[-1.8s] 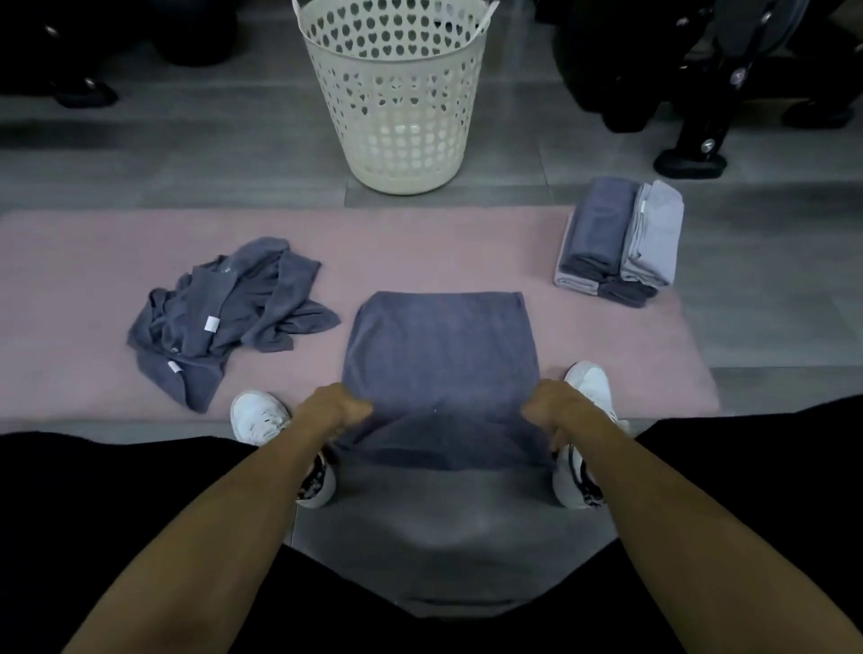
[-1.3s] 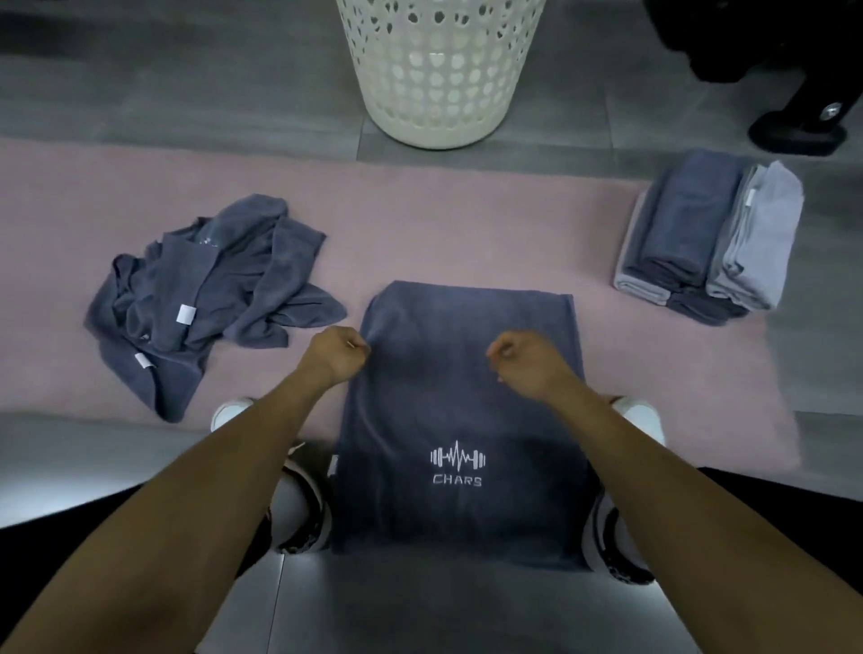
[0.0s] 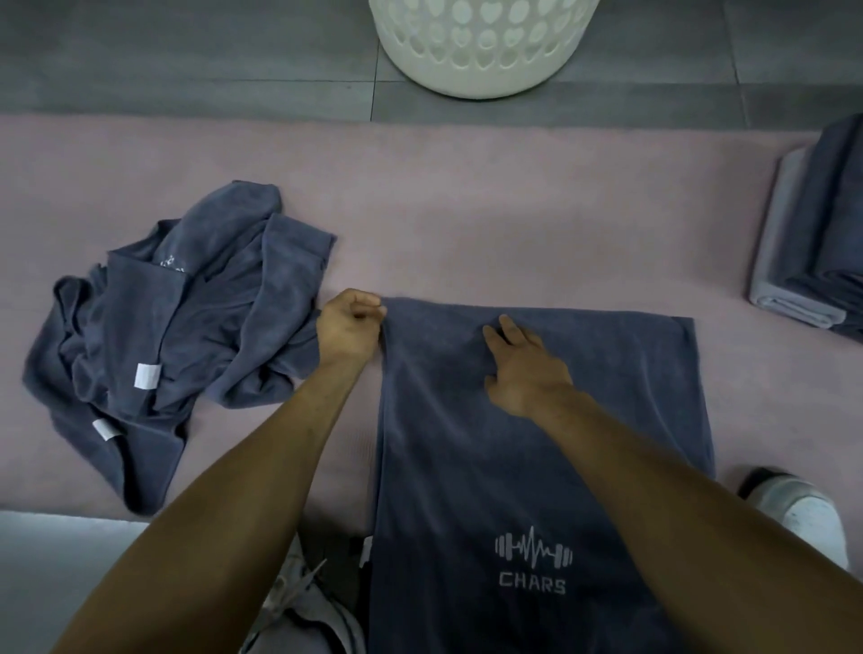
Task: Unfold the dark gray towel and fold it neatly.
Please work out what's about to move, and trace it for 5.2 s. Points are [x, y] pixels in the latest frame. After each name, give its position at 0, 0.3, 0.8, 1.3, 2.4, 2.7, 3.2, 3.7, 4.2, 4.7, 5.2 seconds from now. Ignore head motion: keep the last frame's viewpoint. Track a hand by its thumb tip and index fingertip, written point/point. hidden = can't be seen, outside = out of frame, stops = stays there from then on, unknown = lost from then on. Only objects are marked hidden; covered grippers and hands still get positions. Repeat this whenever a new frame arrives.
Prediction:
dark gray towel with white logo: [539, 475] [538, 485] [550, 474] [566, 471] [550, 503] [564, 522] [557, 513] [560, 516] [567, 526] [529, 507] [532, 498]
left hand: [377, 314]/[381, 309] [484, 347]/[492, 331] [609, 418]/[615, 336] [611, 420]/[619, 335] outside outside outside outside outside outside outside
right hand: [490, 374]/[488, 320] [568, 356]/[560, 343] [677, 340]/[671, 322] [696, 319]/[698, 316] outside outside outside outside outside [559, 629]/[568, 628] [555, 641]/[562, 634]

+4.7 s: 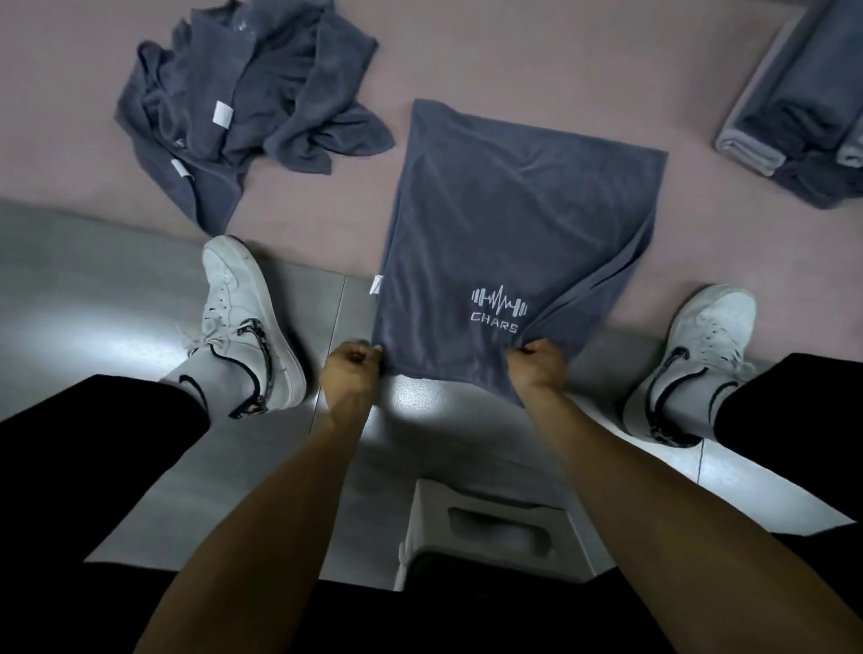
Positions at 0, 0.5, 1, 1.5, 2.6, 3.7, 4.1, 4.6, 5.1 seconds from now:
dark gray towel with white logo: [502, 249] [506, 247] [502, 251] [559, 238] outside [547, 200] [533, 190] [536, 202] [546, 207]
left hand: [378, 347]/[374, 352] [379, 363]/[376, 371] [378, 362]/[373, 360] [456, 230]/[462, 236] outside [444, 122]/[453, 128] [623, 165]/[635, 140] [632, 177]/[626, 180] [645, 172]/[641, 170]
right hand: [507, 345]/[514, 353] [503, 353]/[508, 354] [514, 347]/[518, 352] [673, 272]/[670, 230] outside [687, 173]/[676, 191] [663, 161]/[663, 166] [671, 212]/[658, 211] [668, 211]/[658, 211]

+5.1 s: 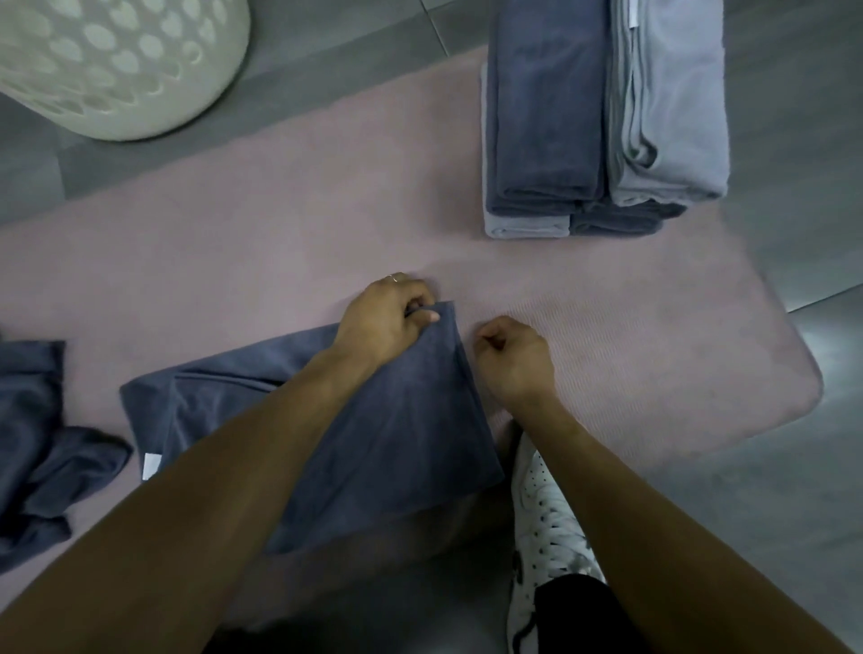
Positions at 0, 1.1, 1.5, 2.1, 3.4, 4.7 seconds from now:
dark gray towel with white logo: [337, 432] [150, 489] hidden hidden hidden hidden
left hand: [429, 313]/[425, 312] outside unknown
right hand: [483, 337]/[475, 340] [365, 385]/[383, 377] unknown

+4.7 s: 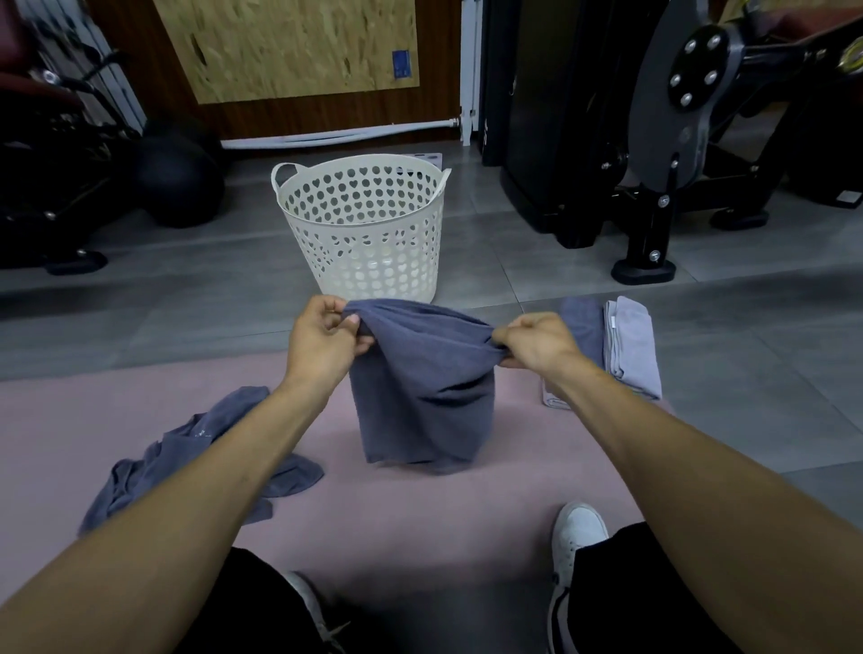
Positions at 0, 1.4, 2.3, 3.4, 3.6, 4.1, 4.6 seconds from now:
dark gray towel with white logo: [425, 382] [415, 420] [430, 401] [430, 365] [423, 388] [446, 469] [442, 341]
left hand: [350, 315]/[349, 311] [352, 358]/[359, 353] [349, 329]/[362, 325] [336, 312]/[354, 308] [333, 319]/[349, 316] [362, 344]/[373, 345] [362, 369]/[371, 367]
right hand: [495, 343]/[504, 344] [502, 377]/[513, 387] [523, 337]/[514, 334] [519, 330]/[514, 334] [514, 345]/[527, 345] [521, 346]/[528, 350] [517, 350]/[511, 341]

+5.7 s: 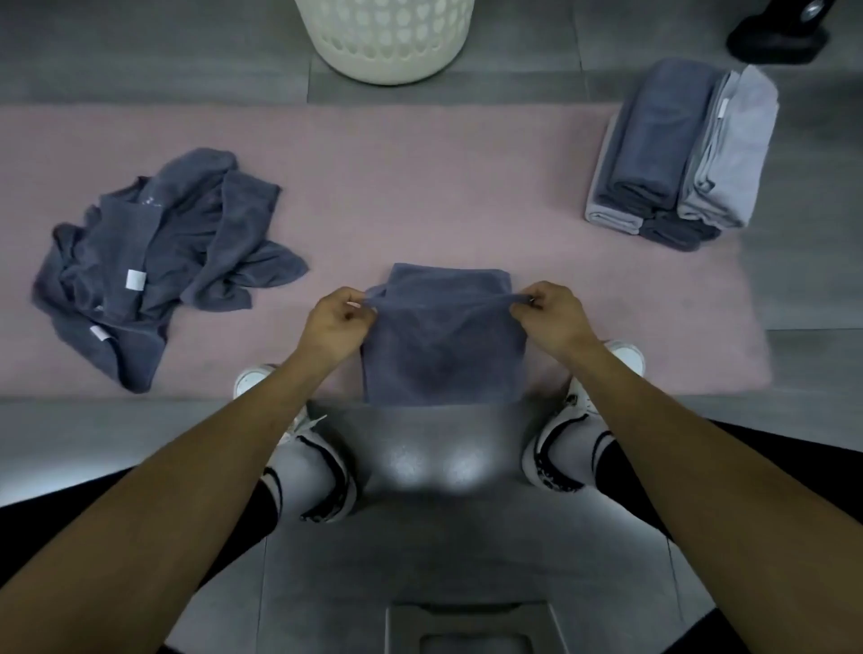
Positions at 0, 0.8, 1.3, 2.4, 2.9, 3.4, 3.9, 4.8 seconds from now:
dark gray towel with white logo: [442, 337] [448, 317] [442, 321] [440, 333] [435, 358] [443, 359] [437, 362] [449, 387]
left hand: [367, 313]/[372, 310] [406, 287]/[398, 261] [424, 321]/[406, 285] [397, 386]/[418, 358] [376, 358]/[373, 348] [433, 356]/[419, 326] [420, 362]/[419, 321] [424, 408]/[427, 362]
right hand: [518, 305]/[517, 308] [488, 274]/[496, 253] [465, 311]/[486, 280] [487, 375]/[474, 352] [492, 341]/[495, 329] [469, 335]/[471, 321] [459, 345]/[462, 317] [483, 391]/[471, 355]

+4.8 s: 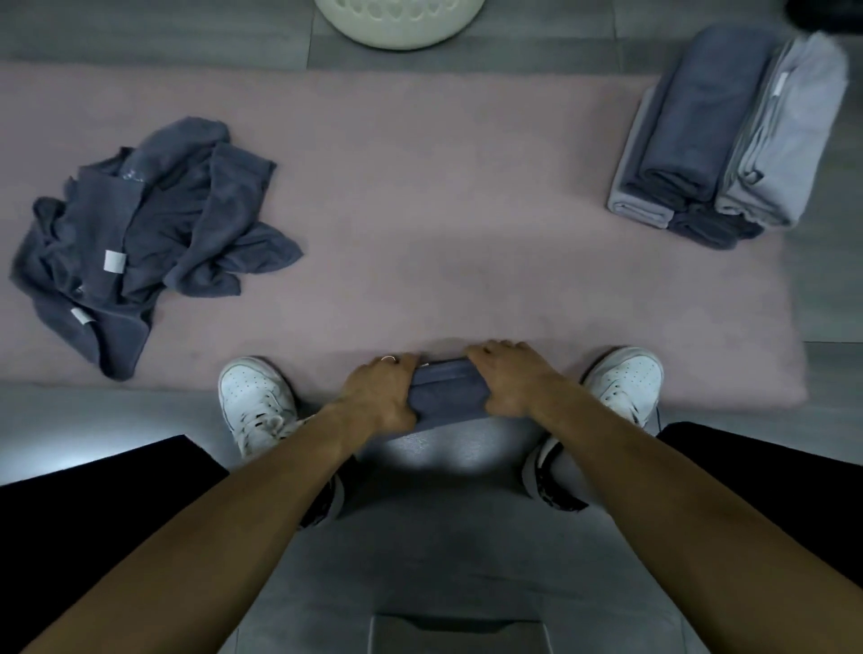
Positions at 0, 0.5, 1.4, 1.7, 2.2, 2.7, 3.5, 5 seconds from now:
dark gray towel with white logo: [446, 392] [482, 333] [715, 132] [712, 104] [687, 119] [690, 113] [699, 111] [568, 19]
left hand: [418, 415]/[424, 363] [424, 374]/[426, 322] [793, 71]/[742, 52] [793, 39]/[751, 44] [736, 69]/[718, 38] [727, 74]/[714, 36] [744, 134]/[755, 75] [191, 266]/[200, 253]
right hand: [483, 399]/[473, 358] [533, 366]/[523, 314] [834, 127]/[829, 141] [814, 130]/[822, 115] [762, 171]/[760, 154] [761, 169]/[753, 158] [773, 173]/[771, 163] [252, 223]/[238, 228]

